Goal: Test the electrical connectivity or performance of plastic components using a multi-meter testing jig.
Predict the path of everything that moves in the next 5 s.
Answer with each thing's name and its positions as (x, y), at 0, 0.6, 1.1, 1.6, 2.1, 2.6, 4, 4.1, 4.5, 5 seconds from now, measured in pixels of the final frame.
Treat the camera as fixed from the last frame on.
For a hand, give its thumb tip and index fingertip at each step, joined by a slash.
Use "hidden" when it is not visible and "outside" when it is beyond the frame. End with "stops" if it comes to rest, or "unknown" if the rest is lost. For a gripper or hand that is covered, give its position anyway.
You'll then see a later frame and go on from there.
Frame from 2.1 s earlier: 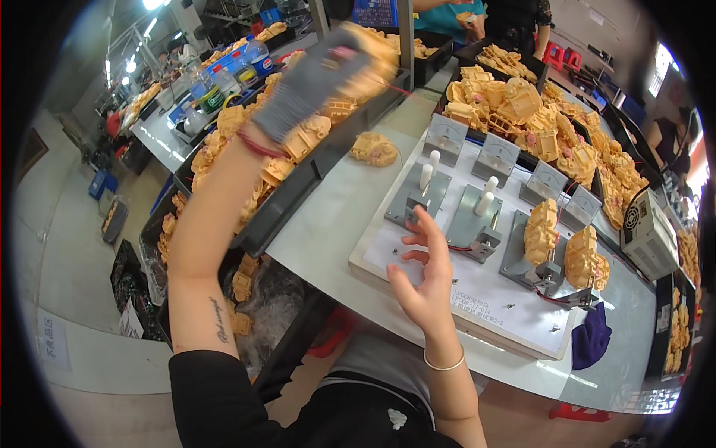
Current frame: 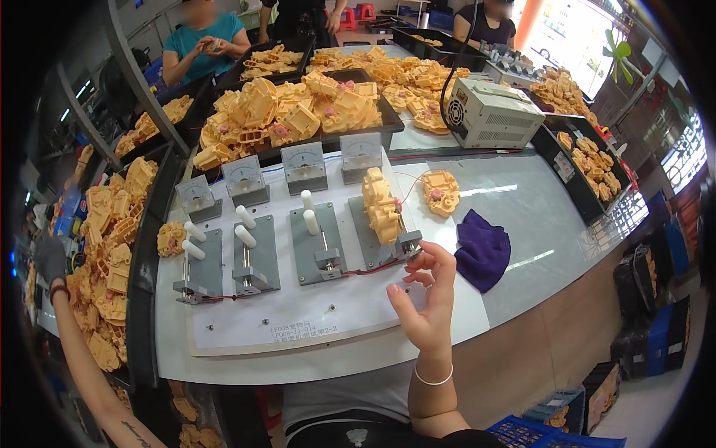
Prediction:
yellow plastic gearbox: (381, 205) (389, 205) (65, 227) hidden hidden hidden hidden hidden hidden hidden
yellow plastic gearbox: hidden hidden hidden (146, 387) (193, 390) (176, 423) (195, 232) (197, 228) (199, 233) (199, 243)
left hand: (48, 244)/(43, 239) (377, 190)/(390, 181) (59, 219)/(58, 222) (107, 359)/(114, 342) (205, 395)/(187, 392) (178, 432)/(180, 412) (207, 242)/(203, 222) (204, 234)/(200, 217) (206, 240)/(203, 229) (158, 355)/(162, 323)
right hand: (390, 286)/(419, 243) (404, 292)/(414, 272) (415, 283)/(435, 249) (380, 332)/(404, 283) (226, 333)/(239, 258) (220, 331)/(215, 274) (221, 351)/(194, 307) (221, 351)/(194, 305) (221, 353)/(194, 307) (249, 341)/(257, 263)

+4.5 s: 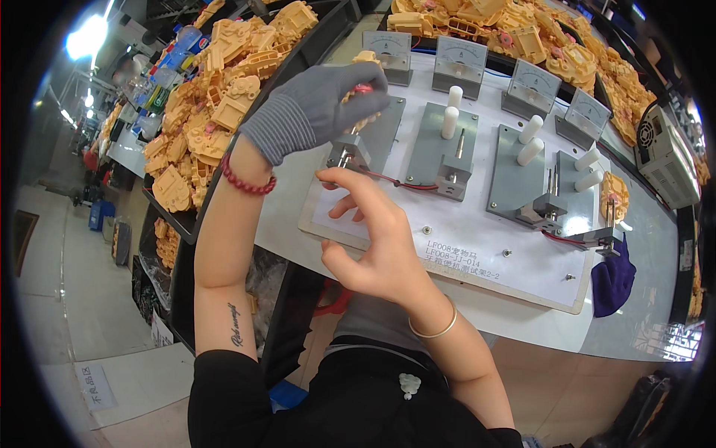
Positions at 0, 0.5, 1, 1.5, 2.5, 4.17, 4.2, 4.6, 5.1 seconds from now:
yellow plastic gearbox: hidden hidden (301, 340) (258, 310) (234, 240) (458, 114) stops
yellow plastic gearbox: hidden hidden hidden hidden hidden (270, 331) (264, 326) (200, 293) (290, 276)
left hand: (369, 101)/(365, 87) (238, 222)/(258, 183) (292, 360)/(290, 355) (247, 312)/(244, 302) (220, 253)/(190, 213) (265, 329)/(263, 326) (262, 325)/(261, 323) (183, 300)/(190, 273) (261, 259)/(288, 232)
right hand: (335, 246)/(326, 177) (390, 248)/(472, 159) (468, 207)/(507, 153) (476, 230)/(499, 171) (428, 251)/(437, 197) (556, 250)/(582, 217) (558, 254)/(583, 220) (550, 256)/(575, 223) (534, 260)/(562, 225)

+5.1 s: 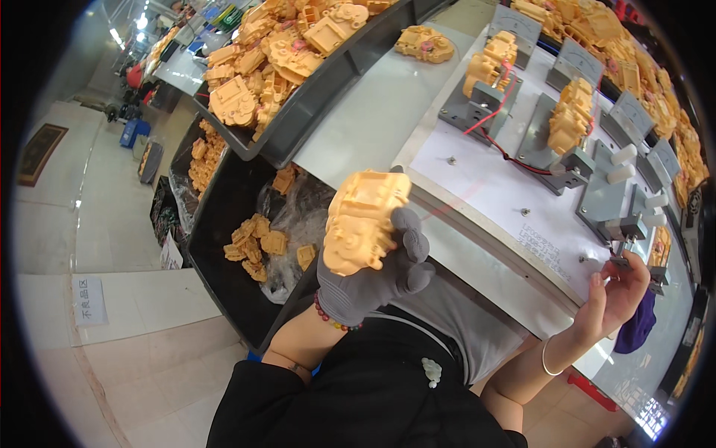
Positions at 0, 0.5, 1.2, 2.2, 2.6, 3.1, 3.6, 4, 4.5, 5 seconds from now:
yellow plastic gearbox: (365, 222) (404, 192) (625, 140) (628, 178) stops
yellow plastic gearbox: (305, 256) hidden hidden hidden (299, 272) (287, 241) (615, 245) (649, 198) (647, 215) (659, 230)
left hand: (339, 194)/(383, 171) (364, 181)/(384, 138) (636, 176)/(627, 140) (307, 258)/(302, 239) (303, 258)/(294, 248) (257, 234)/(274, 192) (631, 220)/(629, 159) (670, 193)/(660, 187) (665, 192)/(668, 175) (448, 163)/(444, 160)
right hand: (597, 276)/(627, 253) (590, 275)/(619, 249) (580, 271)/(605, 243) (636, 288)/(659, 280) (640, 298)/(659, 287) (644, 310)/(658, 301) (626, 292)/(647, 285) (617, 294)/(639, 283) (625, 291)/(646, 282) (607, 299)/(611, 310)

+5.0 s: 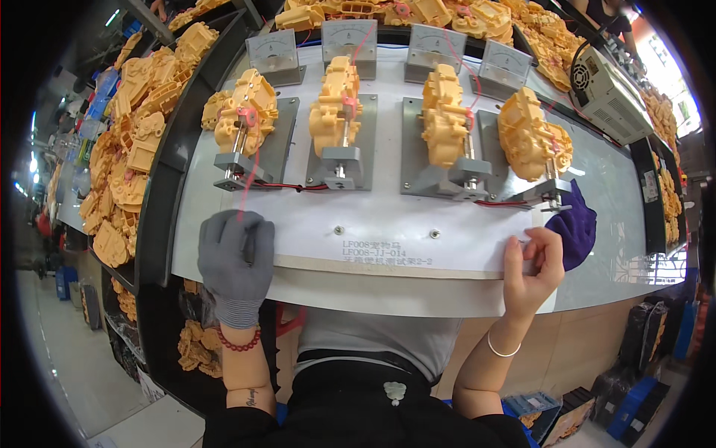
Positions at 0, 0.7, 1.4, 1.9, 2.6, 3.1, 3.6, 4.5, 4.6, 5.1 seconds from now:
left hand: (260, 223)/(253, 224) (353, 254)/(339, 249) (344, 241)/(308, 162) (351, 225)/(302, 130) (164, 160)/(208, 134) (198, 177)/(207, 145) (200, 202)/(203, 169) (245, 244)/(239, 235) (234, 250)/(240, 238) (228, 250)/(228, 243)
right hand: (512, 240)/(522, 248) (450, 257)/(466, 243) (601, 245)/(617, 212) (607, 213)/(579, 159) (518, 309)/(538, 243) (482, 257)/(494, 230) (467, 262)/(480, 242) (438, 259)/(449, 248) (431, 260)/(443, 246) (429, 257)/(443, 247)

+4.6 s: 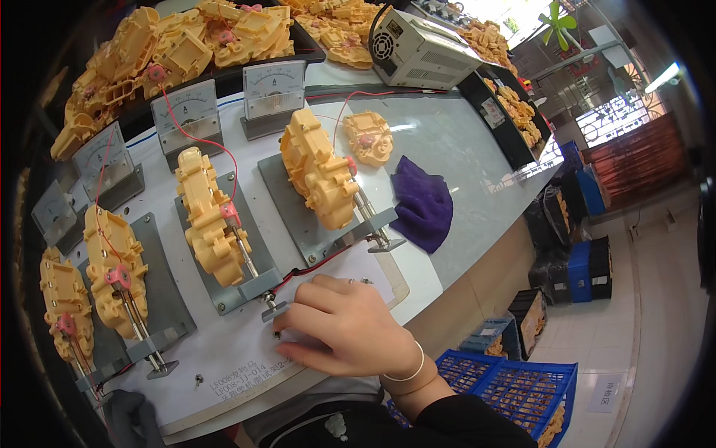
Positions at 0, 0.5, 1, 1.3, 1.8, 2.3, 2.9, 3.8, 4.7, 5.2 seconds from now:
right hand: (287, 344)/(288, 328) (284, 342)/(288, 329) (289, 341)/(289, 327) (286, 342)/(286, 328) (295, 337)/(297, 322) (295, 336)/(297, 320) (295, 336)/(297, 320) (296, 337)/(297, 317) (303, 339)/(310, 319) (303, 345)/(309, 320)

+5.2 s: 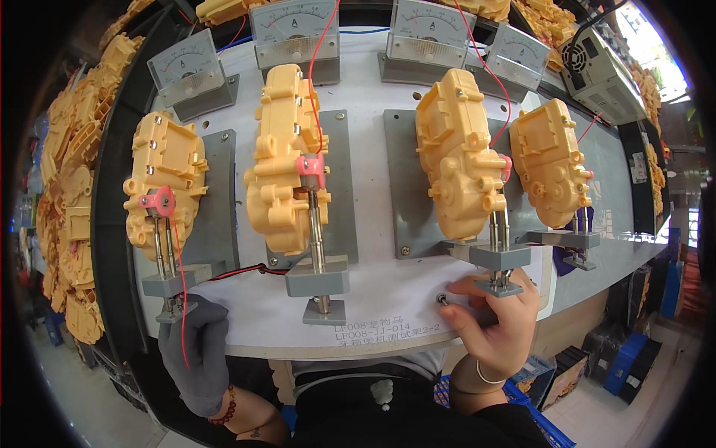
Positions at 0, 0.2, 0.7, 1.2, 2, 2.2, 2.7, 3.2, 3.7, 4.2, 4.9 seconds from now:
left hand: (218, 324)/(213, 314) (218, 325)/(213, 315) (219, 320)/(214, 314) (215, 315)/(213, 312) (312, 325)/(302, 320) (338, 311)/(322, 293) (321, 299)/(303, 284) (321, 296)/(308, 285) stops
right hand: (442, 312)/(464, 291) (444, 313)/(465, 289) (445, 305)/(474, 293) (437, 303)/(453, 285) (519, 277)/(527, 269) (519, 277)/(526, 266) (519, 266)/(530, 251) (520, 266)/(529, 256) (520, 265)/(530, 262) stops

